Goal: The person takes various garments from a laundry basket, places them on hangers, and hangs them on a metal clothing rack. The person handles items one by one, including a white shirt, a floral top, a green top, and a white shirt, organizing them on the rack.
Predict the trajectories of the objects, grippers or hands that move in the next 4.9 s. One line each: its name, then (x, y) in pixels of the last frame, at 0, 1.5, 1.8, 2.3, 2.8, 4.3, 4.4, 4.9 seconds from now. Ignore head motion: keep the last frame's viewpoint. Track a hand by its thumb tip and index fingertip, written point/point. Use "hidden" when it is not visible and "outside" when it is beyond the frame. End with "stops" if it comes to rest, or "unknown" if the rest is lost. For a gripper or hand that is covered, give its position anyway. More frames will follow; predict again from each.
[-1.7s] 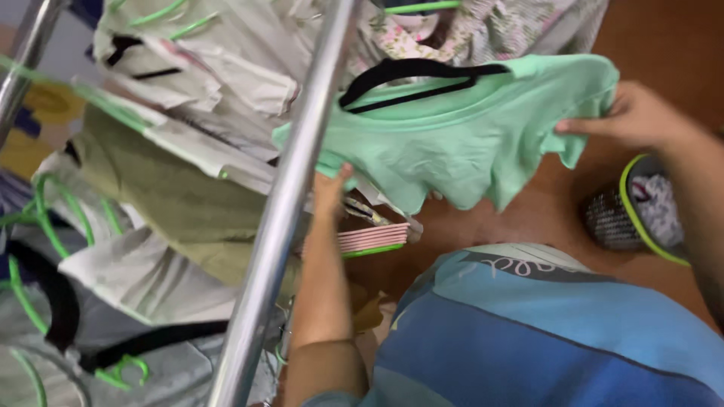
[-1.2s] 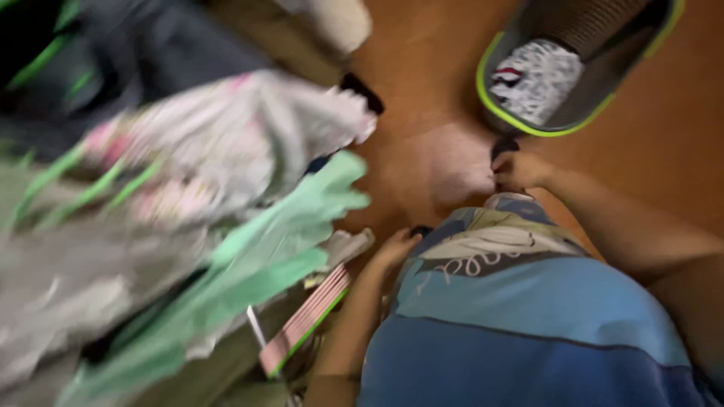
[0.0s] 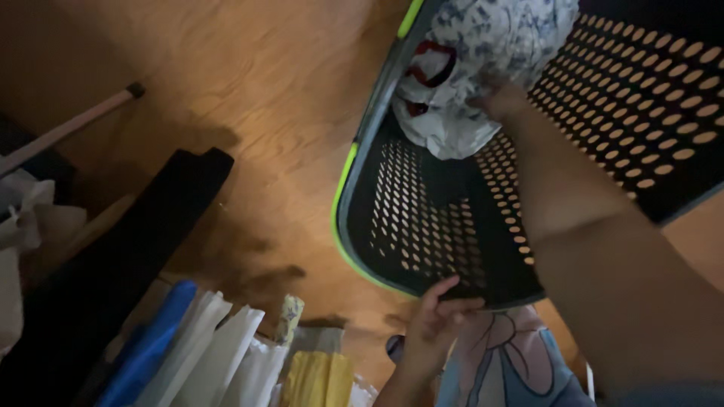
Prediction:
white garment with blue floral print: (498, 45) outside outside outside outside outside outside outside
left hand: (463, 317)/(455, 281) outside outside outside outside outside outside outside
right hand: (472, 97)/(480, 78) outside outside outside outside outside outside outside

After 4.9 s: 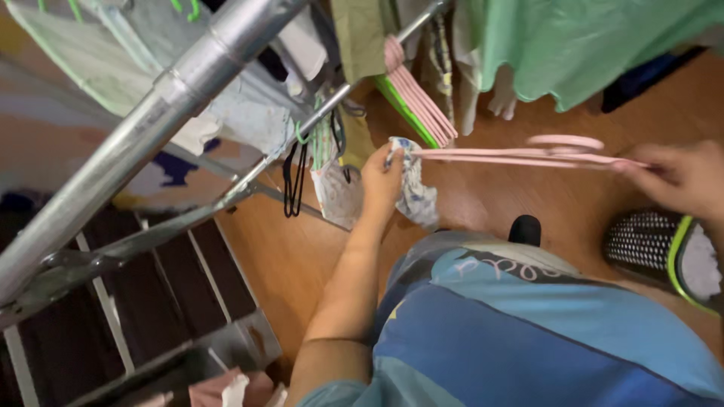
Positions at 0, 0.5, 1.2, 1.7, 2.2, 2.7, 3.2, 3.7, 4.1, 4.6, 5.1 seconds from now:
white garment with blue floral print: (413, 187) (504, 194) (606, 215) (598, 192) (714, 222) (646, 185) (612, 189) (643, 228) (611, 215) (631, 186) (600, 154)
pink plastic hanger: (520, 155) (563, 168) outside (689, 126) outside (709, 100) (659, 154) (654, 154) (648, 124) (672, 58) (670, 36)
left hand: (400, 152)/(395, 143) (548, 165)/(544, 142) outside (596, 150)/(600, 129) (660, 164)/(669, 144) (610, 124)/(591, 83) (537, 94)/(539, 71) (598, 147)/(582, 124) (570, 96)/(544, 95) (525, 81)/(502, 56) (461, 29)/(453, 31)
right hand: (622, 169)/(627, 166) (624, 206)/(624, 200) (686, 218)/(684, 200) outside outside outside outside outside outside outside outside

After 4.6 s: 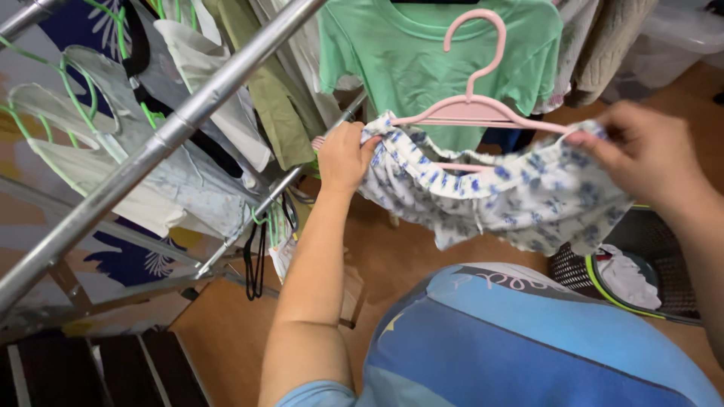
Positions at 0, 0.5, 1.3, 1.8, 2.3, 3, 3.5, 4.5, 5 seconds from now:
white garment with blue floral print: (486, 198) (455, 179) (430, 161) (456, 163) (450, 153) (414, 104) stops
pink plastic hanger: (469, 116) (458, 104) (439, 92) (433, 81) (408, 60) (363, 37) hidden hidden hidden
white collared shirt: (626, 279) (626, 279) (626, 279) (626, 279) (626, 279) (626, 279) (626, 279) (628, 276) (657, 286)
left hand: (381, 137)/(363, 126) (338, 116)/(336, 118) (364, 88)/(338, 88) (342, 82)/(323, 86) (317, 68)/(308, 63) (292, 100)/(266, 99) (502, 260)/(491, 259) (596, 305)/(595, 311) (696, 258)/(702, 283)
right hand: (580, 140)/(606, 132) (525, 125)/(545, 98) (498, 131)/(503, 127) (586, 116)/(596, 119) (558, 102)/(554, 89) (593, 100)/(621, 82) (720, 319)/(715, 326) (613, 286)/(609, 287) (663, 318)/(637, 314)

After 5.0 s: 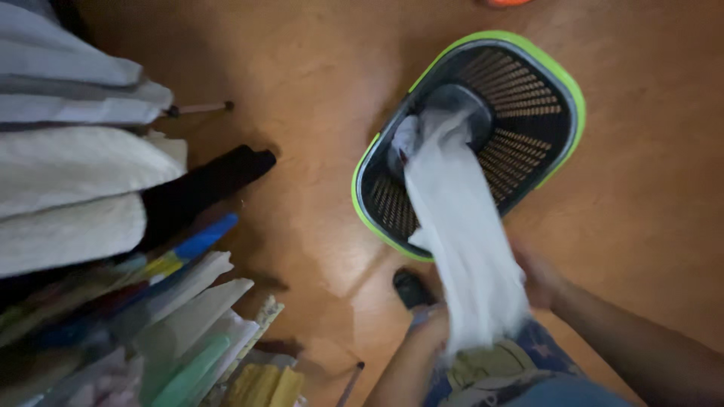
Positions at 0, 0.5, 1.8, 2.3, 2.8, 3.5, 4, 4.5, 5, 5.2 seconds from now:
white collared shirt: (464, 237) (449, 316) outside outside outside outside outside outside outside outside
left hand: (451, 269)/(484, 256) (358, 359)/(416, 333) outside unknown
right hand: (496, 258)/(478, 265) outside outside outside outside outside outside outside outside outside

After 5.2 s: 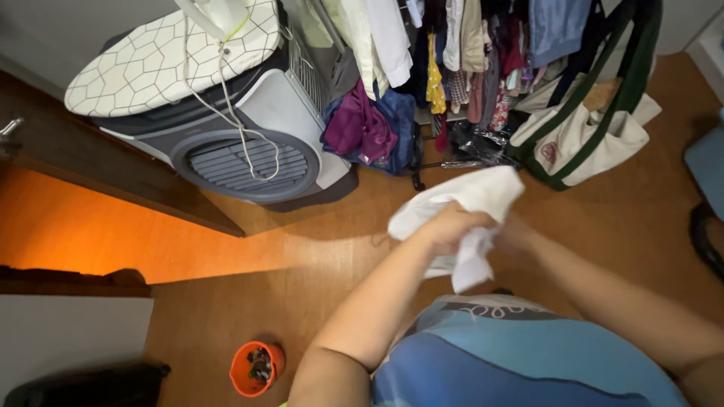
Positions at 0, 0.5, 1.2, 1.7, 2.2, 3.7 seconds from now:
white collared shirt: (464, 215) (486, 216) (468, 201) (500, 187) (522, 154) outside
left hand: (494, 226)/(499, 216) (472, 204)/(478, 191) (445, 178)/(448, 177) (469, 215)/(463, 209) (401, 177)/(391, 160) outside
right hand: (494, 224)/(485, 219) (540, 197)/(532, 186) (511, 165)/(504, 160) (490, 113)/(483, 112) outside outside

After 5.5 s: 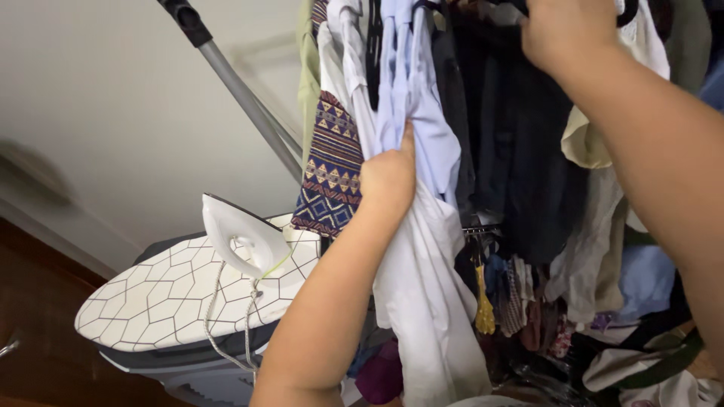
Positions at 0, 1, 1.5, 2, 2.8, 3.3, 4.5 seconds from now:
white collared shirt: (424, 305) (421, 357) outside outside hidden hidden hidden
black hanger with metal hook: (622, 14) (606, 277) (510, 404) outside hidden hidden hidden
left hand: (400, 163)/(406, 118) (394, 273)/(388, 267) (397, 344)/(392, 338) outside unknown
right hand: (523, 22)/(535, 11) (608, 310)/(604, 303) outside outside outside unknown

